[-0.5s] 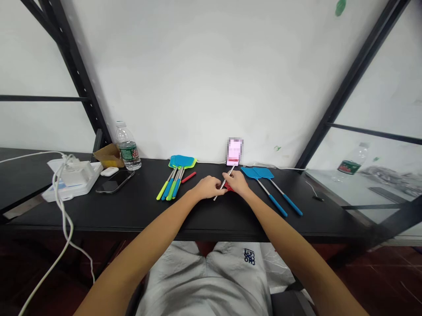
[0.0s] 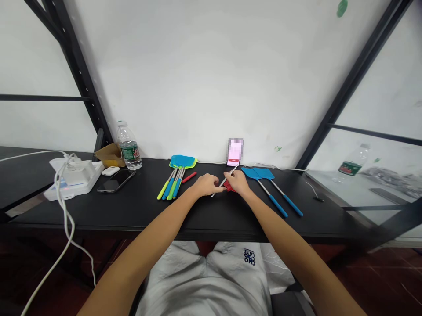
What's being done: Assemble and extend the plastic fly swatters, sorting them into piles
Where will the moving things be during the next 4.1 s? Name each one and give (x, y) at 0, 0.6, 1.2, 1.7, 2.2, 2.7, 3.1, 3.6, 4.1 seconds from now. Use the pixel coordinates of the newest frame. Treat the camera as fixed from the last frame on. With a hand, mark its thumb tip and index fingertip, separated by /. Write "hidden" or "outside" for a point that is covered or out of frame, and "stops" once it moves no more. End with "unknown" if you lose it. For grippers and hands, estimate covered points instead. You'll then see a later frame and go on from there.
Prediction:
thin metal rod: (225, 180) (226, 173) (229, 172) (228, 174) (237, 170) (234, 171) (234, 171) stops
red swatter handle grip: (189, 177) (189, 177) (196, 179) (201, 181) (206, 179) (208, 179) (209, 180) (213, 182) (214, 184)
left hand: (225, 189)/(216, 190) (219, 180)/(212, 182) (198, 177)/(194, 173) (205, 180)/(204, 179) (210, 178)/(211, 179) (213, 178)/(215, 179) (215, 178)/(217, 179) (220, 181)/(220, 182) (221, 181)/(220, 182)
right hand: (225, 172)/(228, 180) (225, 169)/(227, 176) (228, 168)/(228, 174) (228, 169)/(229, 179) (237, 163)/(236, 170) (239, 161)/(237, 170) (239, 162)/(237, 170) (235, 165)/(233, 172) (233, 165)/(231, 173)

